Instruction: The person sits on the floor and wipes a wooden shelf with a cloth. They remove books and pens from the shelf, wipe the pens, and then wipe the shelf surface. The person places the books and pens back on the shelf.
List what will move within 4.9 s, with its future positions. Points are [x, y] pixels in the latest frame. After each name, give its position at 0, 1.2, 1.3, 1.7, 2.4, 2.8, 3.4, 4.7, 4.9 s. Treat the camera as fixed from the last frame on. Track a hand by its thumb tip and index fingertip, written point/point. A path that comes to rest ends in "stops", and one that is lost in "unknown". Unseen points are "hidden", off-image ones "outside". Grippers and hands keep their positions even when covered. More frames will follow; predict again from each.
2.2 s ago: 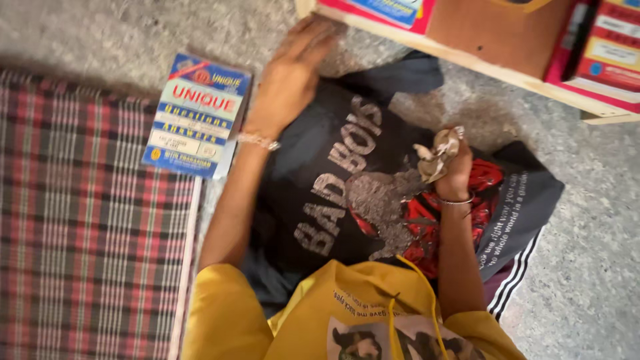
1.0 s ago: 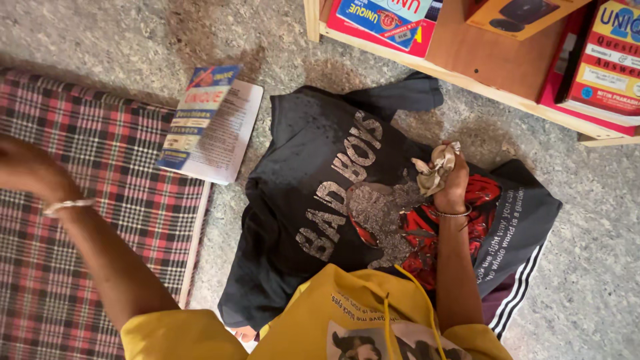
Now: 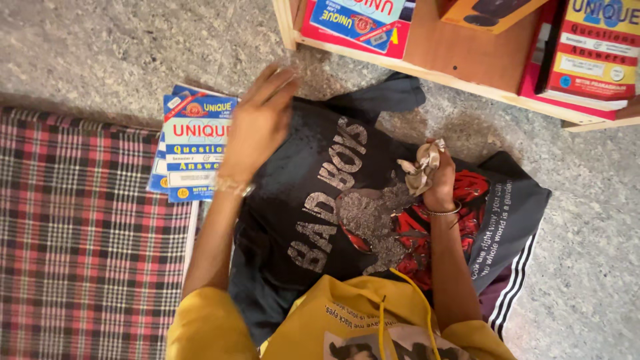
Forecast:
beige wiping cloth: [422, 166] [419, 164] [419, 164] [421, 167] [423, 172] [424, 171] [571, 109] hidden hidden
blue UNIQUE question-answer book: [358, 19] [188, 134] [188, 130] [207, 132] [207, 132] hidden hidden hidden hidden
red BCA question bank book: [360, 42] [360, 42] [360, 42] [360, 42] [266, 140] [184, 131] [212, 131] stops
red and yellow UNIQUE book: [596, 50] [596, 50] [596, 50] [596, 50] [596, 50] [596, 50] outside [449, 178] [482, 164]
yellow LLB solved papers book: hidden hidden hidden hidden hidden hidden hidden [461, 153] [400, 180]
left hand: [285, 108]/[295, 85] [167, 193]/[180, 178] [168, 193]/[180, 175] [332, 77]/[339, 32] [162, 152]/[178, 131] [131, 203]/[150, 192] [397, 160]/[406, 152] [388, 162]/[391, 161] [390, 180]/[389, 157]
right hand: [440, 147]/[429, 142] [437, 140]/[428, 144] [437, 143]/[426, 141] [438, 144]/[426, 141] [440, 149]/[429, 148] [450, 152]/[439, 150] [572, 118]/[603, 85] [453, 222]/[459, 206] [478, 171]/[497, 153]

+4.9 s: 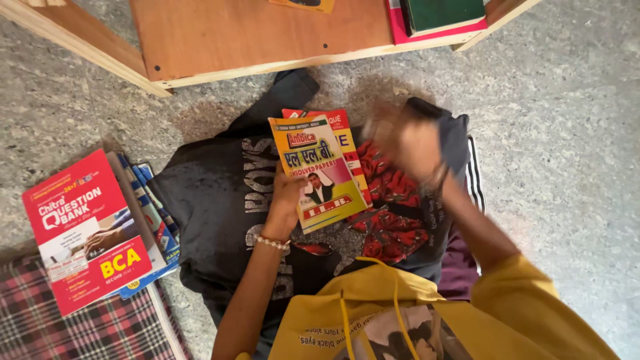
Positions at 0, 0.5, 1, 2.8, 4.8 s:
beige wiping cloth: hidden hidden [382, 89] [364, 1] [400, 8]
green book: [444, 14] [427, 36] [421, 42] hidden hidden
red BCA question bank book: [415, 37] [415, 37] [415, 37] [322, 148] [328, 146]
left hand: [306, 179]/[297, 157] [294, 166]/[296, 156] [285, 159]/[297, 156] [310, 143]/[289, 119] [280, 114]/[263, 100]
right hand: [369, 134]/[374, 110] [413, 67]/[417, 47] [393, 89]/[388, 62] [337, 1]/outside [368, 11]/outside

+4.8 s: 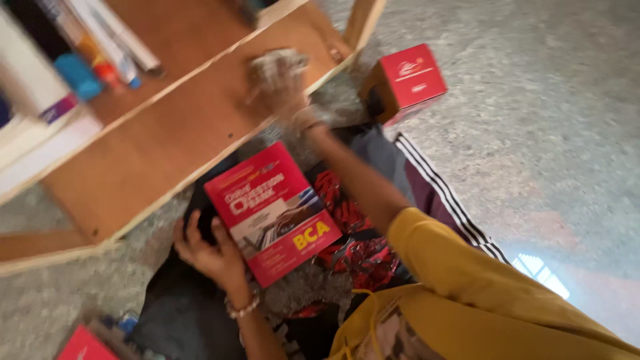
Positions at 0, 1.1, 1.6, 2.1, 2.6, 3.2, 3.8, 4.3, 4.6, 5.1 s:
beige wiping cloth: [277, 68] hidden hidden [308, 52] [179, 145] hidden hidden [355, 38] [343, 55] [242, 122]
left hand: [216, 218]/[197, 215] [184, 193]/[135, 180] [169, 207]/[140, 185] [159, 212]/[125, 208] [136, 229]/[118, 224] [182, 211]/[141, 204] [192, 205]/[143, 193] [192, 202]/[141, 187] [191, 203]/[138, 191] [174, 220]/[146, 200]
right hand: [253, 85]/[252, 49] [285, 32]/[295, 6] [165, 125]/[159, 95] [294, 71]/[291, 38] [182, 193]/[164, 152] [118, 187]/[94, 170] [245, 38]/[252, 9] [318, 56]/[335, 25] [323, 87]/[332, 48] [199, 112]/[194, 83]

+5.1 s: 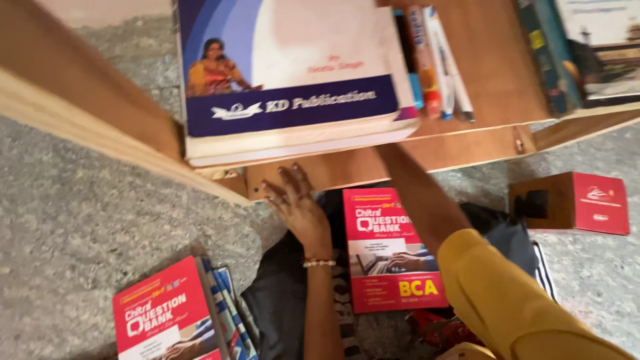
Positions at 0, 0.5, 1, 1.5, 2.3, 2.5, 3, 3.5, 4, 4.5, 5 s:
beige wiping cloth: [392, 140] [277, 150] [407, 151] [486, 128] [320, 153] [328, 160] [428, 148] [528, 136] [514, 119] [449, 133] [375, 148]
left hand: [301, 191]/[293, 162] [285, 193]/[262, 181] [302, 191]/[287, 170] [299, 188]/[292, 170] [295, 193]/[278, 178] [289, 190]/[278, 177] [297, 186]/[279, 167] [311, 185]/[288, 164] [314, 183]/[284, 167] [320, 182]/[292, 161] [312, 186]/[294, 177]
right hand: [343, 111]/[352, 86] [260, 178]/[252, 152] [387, 179]/[385, 146] [456, 137]/[474, 119] [340, 128]/[341, 124] [317, 157]/[327, 134] [333, 113]/[338, 92] [488, 118]/[507, 102] [468, 113]/[483, 96] [387, 87]/[398, 71] [260, 155]/[253, 138]

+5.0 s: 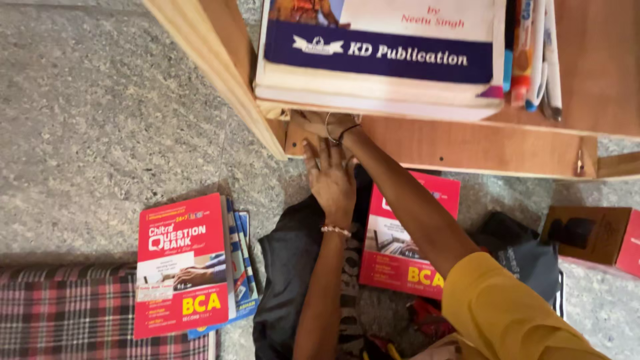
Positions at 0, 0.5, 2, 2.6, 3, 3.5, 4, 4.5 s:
beige wiping cloth: [424, 136] [334, 132] hidden hidden [526, 158] [338, 125] [486, 151] [571, 145]
left hand: [350, 157]/[334, 143] [330, 164]/[310, 153] [367, 165]/[353, 128] [363, 171]/[352, 131] [360, 172]/[354, 129] [370, 209]/[336, 187] [383, 238]/[369, 217] [387, 245]/[364, 213]
right hand: [304, 116]/[300, 97] [320, 167]/[312, 139] [387, 50]/[397, 24] [565, 86]/[587, 76] [546, 131]/[568, 123] [314, 168]/[308, 141] [476, 179]/[465, 148] [528, 150]/[548, 125]

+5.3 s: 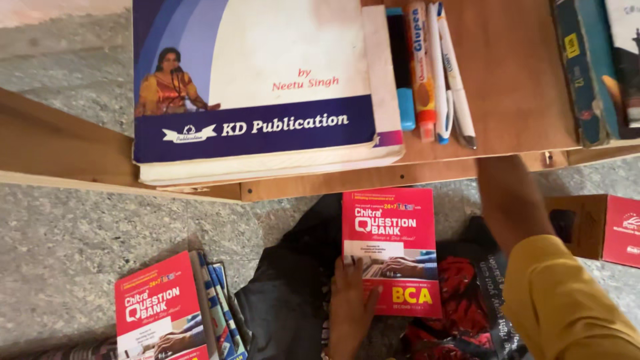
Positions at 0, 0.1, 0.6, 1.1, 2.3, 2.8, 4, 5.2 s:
beige wiping cloth: [389, 166] [372, 168] [289, 177] [305, 169] [349, 154] [329, 169] hidden [549, 145]
left hand: [376, 289]/[356, 259] [377, 288]/[358, 258] [375, 296]/[351, 264] [361, 286]/[331, 258] [364, 285]/[339, 258] [364, 287]/[338, 258] [352, 284]/[324, 255] [372, 291]/[347, 259]
right hand: [456, 66]/[474, 47] [419, 80]/[433, 59] [257, 158]/[254, 131] [289, 186]/[277, 160] [407, 144]/[404, 135] [328, 203]/[309, 184] [408, 76]/[416, 51] [510, 116]/[526, 96]

